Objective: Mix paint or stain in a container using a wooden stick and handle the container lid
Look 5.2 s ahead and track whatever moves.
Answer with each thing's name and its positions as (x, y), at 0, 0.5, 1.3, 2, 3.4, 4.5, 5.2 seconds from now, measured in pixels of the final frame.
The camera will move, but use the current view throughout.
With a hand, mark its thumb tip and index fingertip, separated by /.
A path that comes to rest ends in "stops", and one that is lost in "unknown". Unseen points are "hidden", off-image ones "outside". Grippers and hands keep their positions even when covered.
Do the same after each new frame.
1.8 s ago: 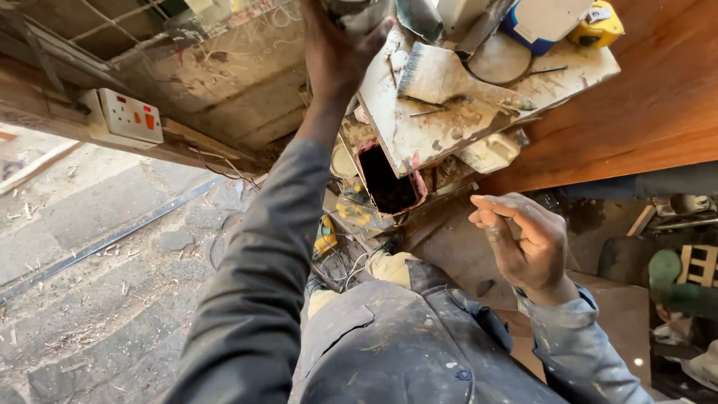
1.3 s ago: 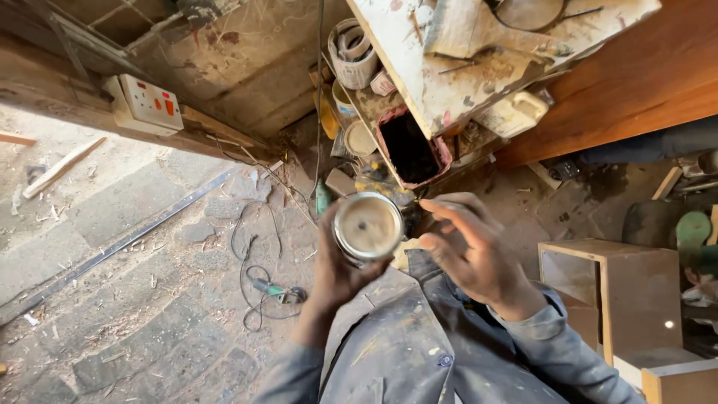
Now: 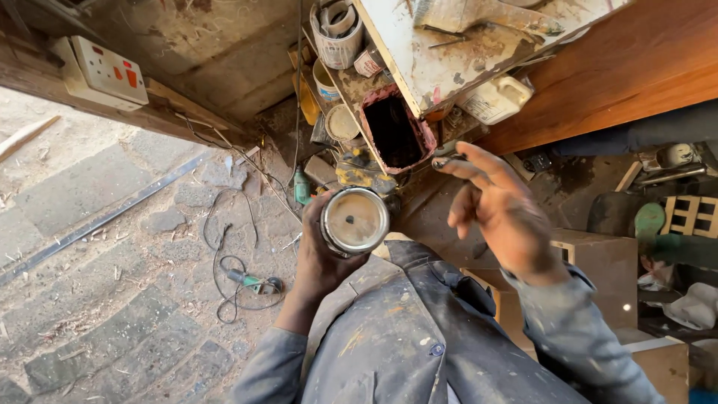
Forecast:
metal paint tin: (353, 224) (316, 231) (341, 234) (355, 229) (378, 123) (403, 119) (392, 122)
round metal tin lid: (356, 219) (317, 225) (343, 229) (371, 216) (565, 183) (563, 179) (554, 174)
left hand: (370, 249)/(328, 198) (342, 249)/(286, 211) (362, 251)/(310, 212) (380, 243)/(328, 208) (356, 137)/(382, 105) (389, 125)/(412, 90) (377, 134)/(391, 89)
right hand: (494, 190)/(459, 148) (418, 166)/(412, 164) (368, 218)/(373, 207) (396, 205)/(408, 206) (595, 191)/(590, 196) (591, 185)/(587, 191) (583, 180)/(579, 185)

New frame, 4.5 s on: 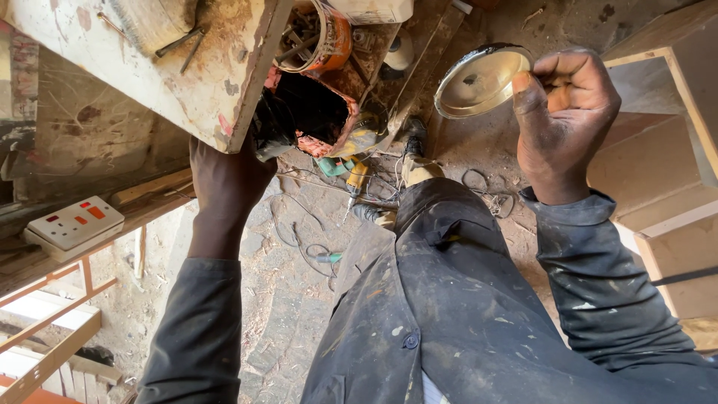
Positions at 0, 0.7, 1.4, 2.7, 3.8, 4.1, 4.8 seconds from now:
metal paint tin: (269, 126) (266, 134) (276, 145) (266, 147) (268, 149) (270, 154) (271, 214)
round metal tin lid: (484, 81) (471, 79) (426, 116) (298, 145) (301, 103) (300, 103) (257, 217)
left hand: (268, 137)/(252, 93) (265, 153)/(236, 104) (296, 171)/(240, 125) (291, 172)/(223, 132) (289, 179)/(229, 129) (298, 183)/(228, 135) (307, 219)/(233, 200)
right hand: (520, 75)/(535, 71) (507, 70)/(521, 68) (411, 128)/(408, 129) (302, 158)/(298, 162) (322, 119)/(316, 115) (325, 124)/(322, 115) (294, 230)/(269, 233)

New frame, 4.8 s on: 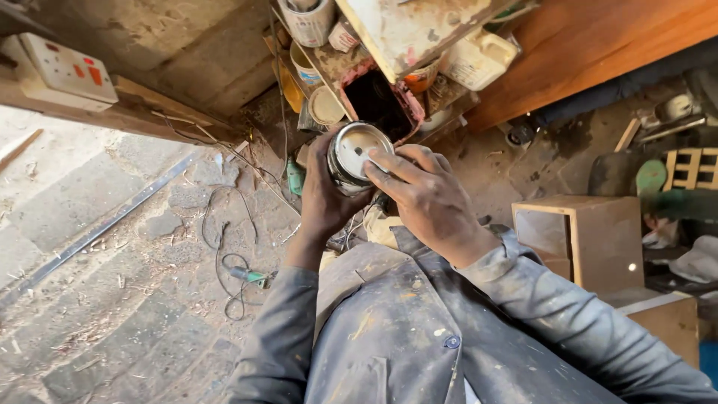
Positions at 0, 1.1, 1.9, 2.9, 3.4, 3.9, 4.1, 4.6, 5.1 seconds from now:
metal paint tin: (355, 162) (378, 167) outside hidden hidden hidden hidden hidden hidden
round metal tin lid: (363, 151) (386, 162) hidden hidden hidden hidden hidden hidden hidden
left hand: (377, 183)/(336, 130) (396, 197)/(352, 137) outside (304, 300)/(291, 303) (246, 403)/outside outside outside outside outside
right hand: (387, 179)/(367, 169) (413, 212)/(371, 168) (500, 203)/(500, 170) (428, 230)/(418, 207) (236, 298)/(213, 280) outside outside outside outside

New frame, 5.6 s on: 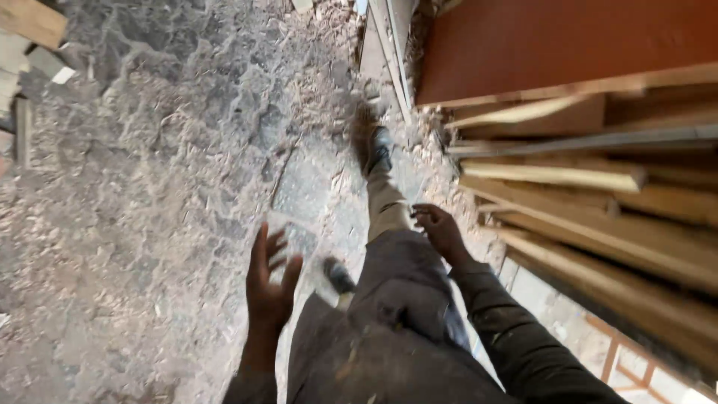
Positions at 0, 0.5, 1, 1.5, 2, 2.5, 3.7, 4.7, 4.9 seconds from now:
long wooden stick with white edge: (397, 54) (388, 37) (330, 50) (161, 173) (42, 294) outside outside outside outside
short wooden stick piece: hidden hidden hidden hidden (254, 309) outside outside outside outside
right hand: (418, 214)/(413, 205) (400, 77)/(407, 78) (377, 99)/(379, 96) (238, 151)/(245, 140) (233, 209)/(242, 200) outside/(16, 343) outside outside outside

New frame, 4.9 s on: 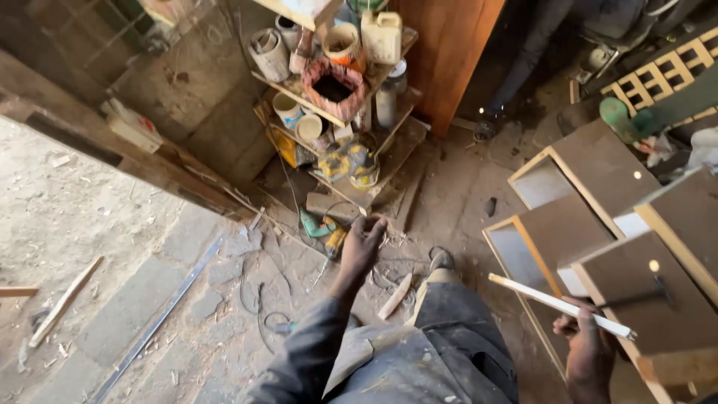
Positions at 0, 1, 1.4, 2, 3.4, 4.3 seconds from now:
long wooden stick with white edge: (561, 305) hidden hidden (394, 76) (372, 65) (377, 68)
small white screw cap: hidden hidden hidden (368, 80) (340, 85) (324, 92)
left hand: (384, 219)/(382, 221) (429, 94)/(420, 90) (419, 46)/(413, 37) (369, 81)/(369, 71) (351, 75)/(340, 77) (332, 86)/(323, 83)

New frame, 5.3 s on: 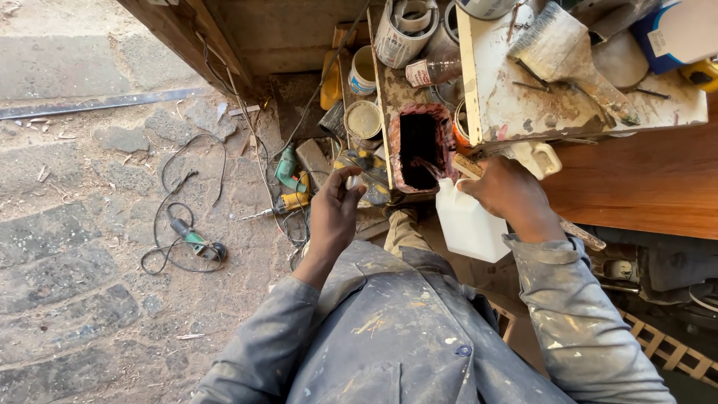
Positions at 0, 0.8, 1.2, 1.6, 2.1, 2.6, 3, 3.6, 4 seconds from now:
long wooden stick with white edge: (476, 173) (481, 178) (483, 189) (504, 233) (525, 253) (548, 260) (556, 269) (560, 277) (557, 276)
white plastic jerrycan: (471, 222) (473, 227) (454, 222) (460, 237) (474, 254) (487, 259) (498, 261) (511, 267) (502, 270)
small white screw cap: (355, 183) (364, 181) (410, 184) (445, 205) (469, 218) (487, 219) (487, 219) (522, 229) (501, 230)
left hand: (361, 187)/(356, 171) (373, 186)/(368, 169) (421, 192)/(422, 170) (455, 215)/(465, 193) (467, 231)/(497, 212) (481, 230)/(502, 211) (475, 211)/(474, 191) (523, 259)/(532, 215) (497, 243)/(510, 220)
right hand: (457, 185)/(480, 172) (462, 189)/(486, 178) (464, 201)/(479, 201) (470, 229)/(475, 216) (486, 244)/(492, 230) (506, 248)/(510, 234) (513, 255)/(521, 238) (521, 264)/(528, 241) (519, 261)/(523, 246)

